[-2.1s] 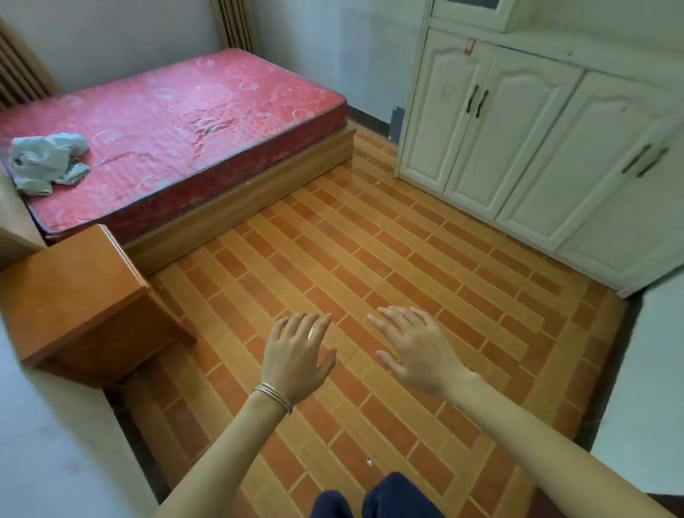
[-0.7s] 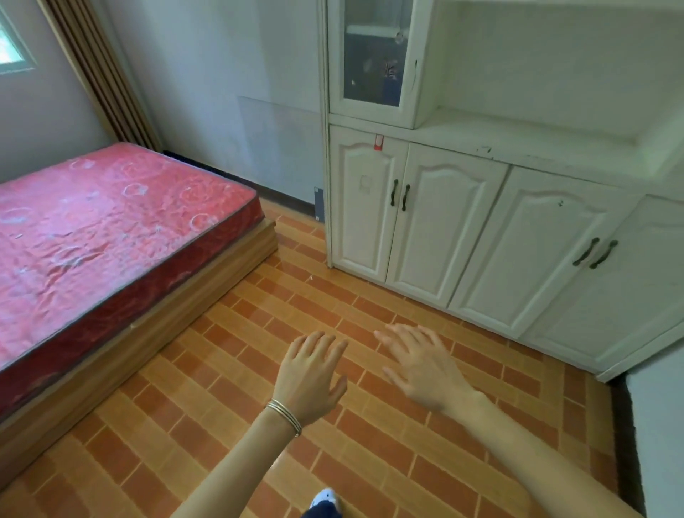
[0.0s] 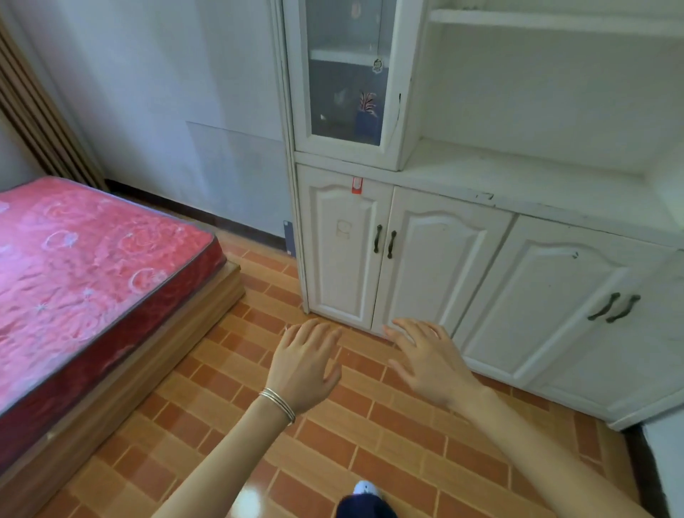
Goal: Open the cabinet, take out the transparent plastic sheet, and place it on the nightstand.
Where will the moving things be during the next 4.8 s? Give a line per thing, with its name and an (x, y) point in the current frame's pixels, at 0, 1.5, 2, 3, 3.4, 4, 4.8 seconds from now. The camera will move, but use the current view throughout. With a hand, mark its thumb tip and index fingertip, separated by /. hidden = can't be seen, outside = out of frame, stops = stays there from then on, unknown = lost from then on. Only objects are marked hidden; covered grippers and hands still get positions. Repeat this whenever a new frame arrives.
white cabinet door with glass panel: (347, 64) (347, 64) outside outside outside outside outside
left hand: (343, 365)/(338, 336) (414, 53)/(419, 36) (413, 44)/(421, 26) (395, 41)/(392, 36) (330, 41)/(334, 38) (214, 55)/(207, 41) (256, 61)/(256, 51)
right hand: (390, 359)/(387, 330) (443, 35)/(448, 15) (442, 45)/(457, 15) (428, 46)/(436, 21) (371, 59)/(373, 37) (279, 71)/(281, 50) (325, 69)/(329, 52)

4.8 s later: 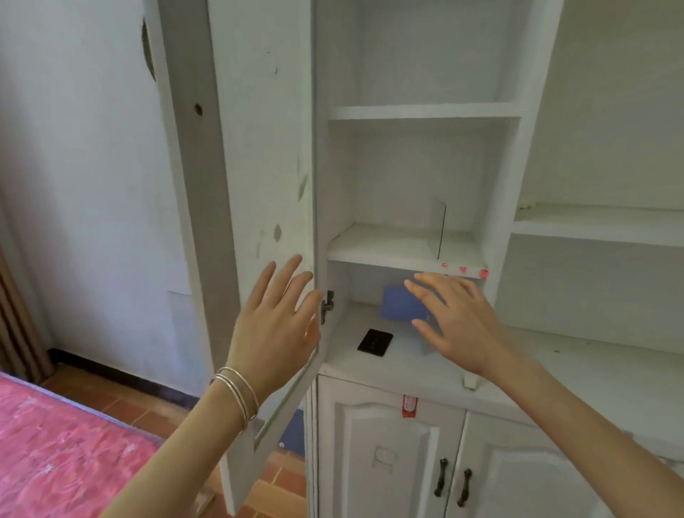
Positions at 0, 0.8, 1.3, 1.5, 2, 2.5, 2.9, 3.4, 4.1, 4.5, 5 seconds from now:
transparent L-shaped plastic sheet: (437, 228) (437, 228) (441, 224) (450, 226) (497, 232) (673, 332) outside hidden hidden hidden hidden
left hand: (309, 315)/(308, 298) (398, 270)/(391, 265) (396, 252)/(395, 247) (403, 247)/(404, 238) (437, 238)/(436, 231) (579, 325)/(575, 321) outside unknown
right hand: (416, 317)/(412, 286) (432, 230)/(448, 199) (462, 226)/(463, 202) (483, 222)/(485, 204) (564, 201)/(565, 190) outside unknown

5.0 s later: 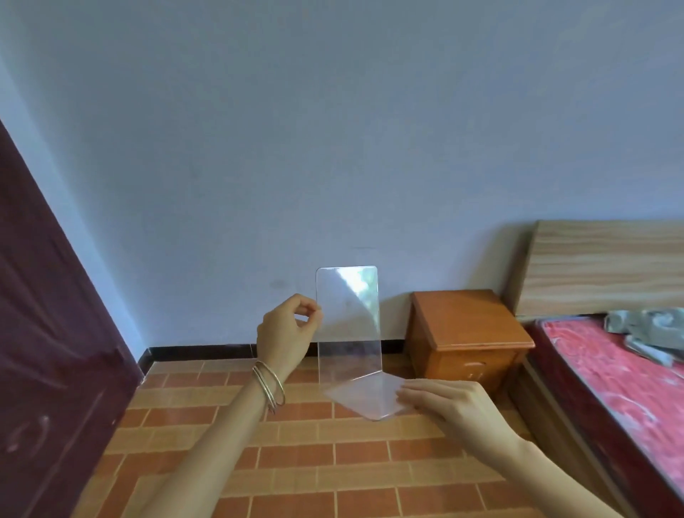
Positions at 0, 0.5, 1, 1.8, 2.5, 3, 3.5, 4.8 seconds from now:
transparent L-shaped plastic sheet: (353, 344) (435, 297) (423, 276) (451, 250) (444, 282) (435, 288) (429, 284) (433, 253)
left hand: (319, 311)/(319, 314) (443, 321)/(445, 318) (414, 271)/(418, 266) (424, 269)/(427, 262) (421, 302)/(418, 298) (420, 310)/(417, 309) (426, 310)/(423, 299) (444, 260)/(439, 260)
right hand: (414, 403)/(399, 397) (467, 340)/(459, 334) (445, 282)/(436, 276) (462, 262)/(460, 260) (456, 298)/(452, 299) (446, 309)/(439, 309) (435, 304)/(432, 300) (454, 269)/(453, 262)

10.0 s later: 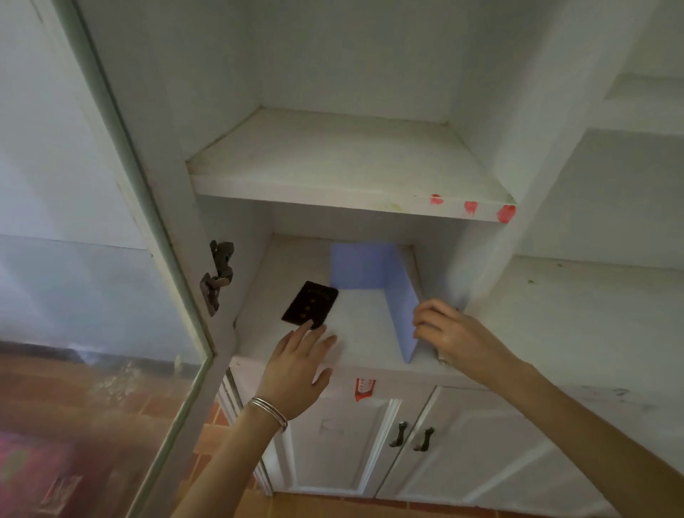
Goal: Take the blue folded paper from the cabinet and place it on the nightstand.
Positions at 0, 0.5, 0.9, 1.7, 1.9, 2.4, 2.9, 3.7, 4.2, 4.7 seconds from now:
blue folded sheet: (383, 280) (406, 298) (438, 326) outside outside hidden hidden hidden hidden hidden
left hand: (328, 370)/(329, 345) (366, 375)/(372, 346) (395, 381)/(406, 347) outside/(425, 498) outside unknown
right hand: (430, 333)/(422, 335) (442, 356)/(451, 330) (514, 367)/(515, 356) (506, 456)/(518, 467) outside unknown

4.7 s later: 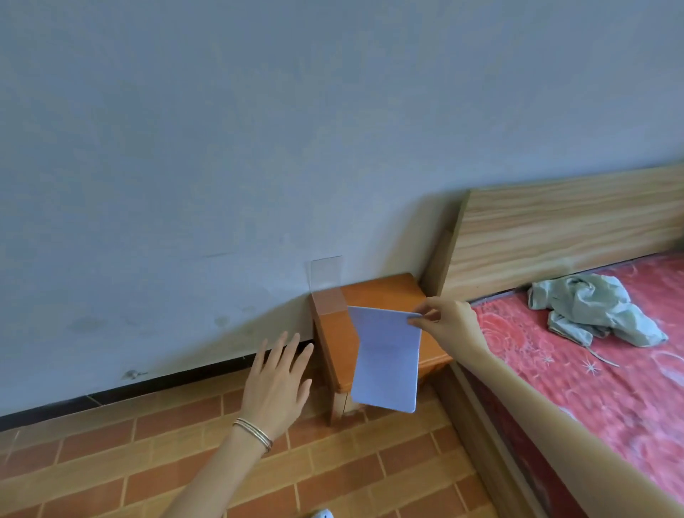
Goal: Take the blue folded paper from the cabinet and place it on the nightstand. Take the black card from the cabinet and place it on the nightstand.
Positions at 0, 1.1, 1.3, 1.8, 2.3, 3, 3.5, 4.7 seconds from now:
blue folded sheet: (386, 358) (336, 283) (333, 289) (331, 292) (327, 285) (327, 284) (343, 242) hidden
left hand: (306, 379)/(303, 357) (321, 325)/(319, 310) (320, 329)/(318, 315) (327, 337)/(323, 322) (322, 331)/(319, 318) (320, 313)/(319, 305) (385, 251)/(380, 241) outside
right hand: (408, 319)/(412, 320) (346, 260)/(345, 261) (345, 267)/(343, 267) (349, 312)/(345, 305) (348, 315)/(344, 308) (352, 315)/(345, 307) (404, 267)/(407, 248) unknown

